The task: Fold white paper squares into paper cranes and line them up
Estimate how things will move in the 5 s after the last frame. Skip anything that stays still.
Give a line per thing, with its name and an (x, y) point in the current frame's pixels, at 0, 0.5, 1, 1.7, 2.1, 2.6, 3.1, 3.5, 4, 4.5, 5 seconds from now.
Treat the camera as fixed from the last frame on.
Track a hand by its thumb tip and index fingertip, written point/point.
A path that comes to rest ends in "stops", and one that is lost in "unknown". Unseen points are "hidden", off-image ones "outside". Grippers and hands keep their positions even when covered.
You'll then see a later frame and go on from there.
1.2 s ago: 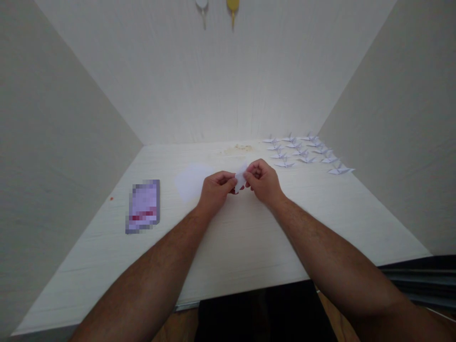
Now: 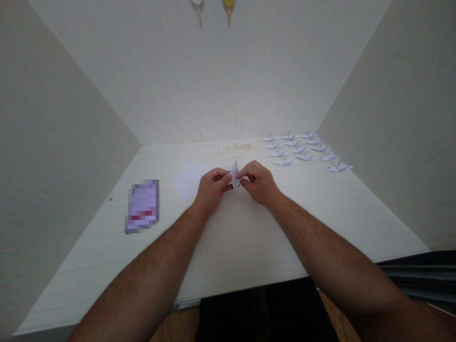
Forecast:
left hand: (235, 175)/(230, 177) (235, 176)/(229, 176) (237, 178)/(228, 164) (238, 177)/(228, 167) (235, 175)/(230, 167) (236, 175)/(232, 166) (236, 175)/(233, 166) (233, 172)/(231, 165) (237, 178)/(231, 160) (242, 181)/(238, 169) (240, 179)/(239, 173)
right hand: (243, 181)/(237, 179) (235, 186)/(236, 185) (235, 183)/(238, 184) (233, 181)/(235, 181) (234, 182)/(234, 182) (235, 183)/(233, 182) (238, 179)/(235, 177) (235, 185)/(236, 179) (236, 181)/(241, 184) (240, 179)/(244, 181) (245, 175)/(245, 176)

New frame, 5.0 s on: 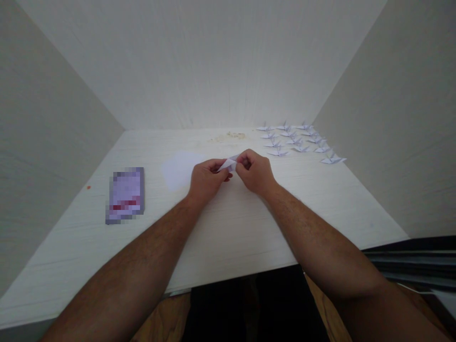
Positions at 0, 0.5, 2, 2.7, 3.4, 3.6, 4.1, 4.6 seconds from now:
left hand: (233, 169)/(233, 163) (234, 166)/(229, 163) (235, 168)/(229, 168) (234, 170)/(230, 170) (228, 161)/(230, 158) (232, 166)/(231, 161) (240, 172)/(235, 158) (237, 172)/(233, 160)
right hand: (238, 165)/(239, 166) (225, 177)/(233, 167) (236, 166)/(240, 170) (241, 163)/(239, 163) (237, 166)/(238, 171) (235, 166)/(235, 168) (239, 165)/(232, 164) (244, 165)/(233, 164)

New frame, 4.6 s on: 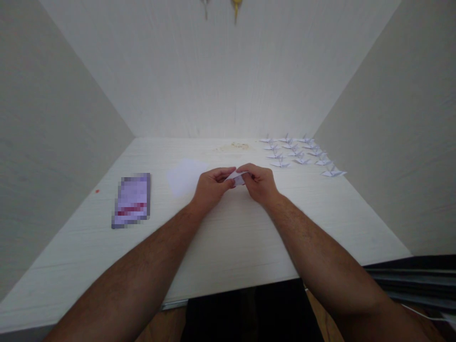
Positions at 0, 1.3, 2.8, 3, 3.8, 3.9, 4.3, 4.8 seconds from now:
right hand: (246, 174)/(236, 173) (242, 174)/(241, 170) (245, 179)/(243, 179) (244, 181)/(244, 179) (240, 176)/(244, 167) (240, 176)/(242, 169) (239, 175)/(242, 171) (235, 177)/(240, 174)

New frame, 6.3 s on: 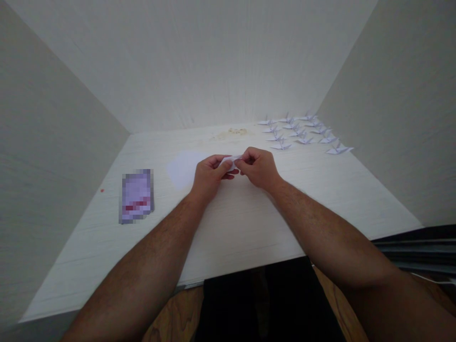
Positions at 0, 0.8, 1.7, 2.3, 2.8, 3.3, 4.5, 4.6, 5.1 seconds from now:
left hand: (233, 159)/(232, 159) (235, 161)/(233, 168) (237, 162)/(234, 165) (235, 163)/(234, 167) (235, 162)/(231, 168) (232, 161)/(229, 166) (234, 166)/(234, 159) stops

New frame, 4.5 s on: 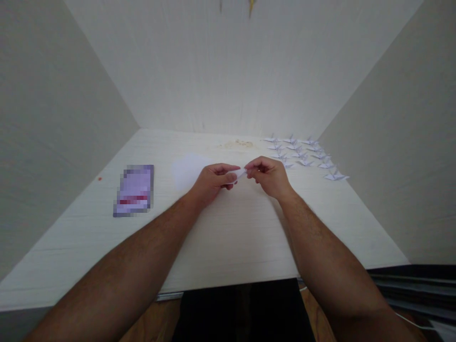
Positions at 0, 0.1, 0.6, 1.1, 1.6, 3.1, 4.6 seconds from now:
partly folded white paper crane: (238, 174) (238, 174) (239, 174) (239, 175) (240, 175) (238, 178) (234, 189)
left hand: (239, 176)/(239, 169) (239, 176)/(239, 169) (241, 178)/(240, 169) (241, 179)/(241, 169) (242, 179)/(241, 170) (239, 176)/(237, 179) (241, 177)/(237, 179)
right hand: (247, 171)/(246, 169) (247, 171)/(246, 170) (247, 172)/(247, 171) (247, 171)/(248, 169) (247, 171)/(247, 169) (243, 174)/(242, 177) (238, 176)/(241, 177)

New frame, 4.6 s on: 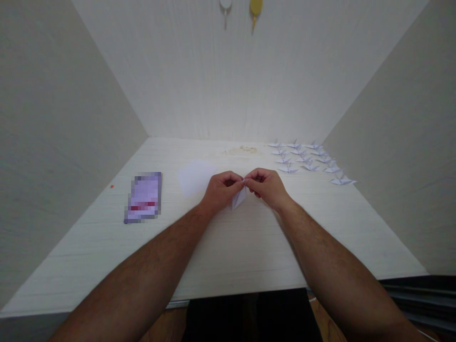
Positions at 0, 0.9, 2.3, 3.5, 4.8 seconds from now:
partly folded white paper crane: (239, 195) (240, 194) (244, 182) stops
right hand: (243, 182)/(246, 183) (246, 180)/(248, 183) (245, 174)/(249, 177) stops

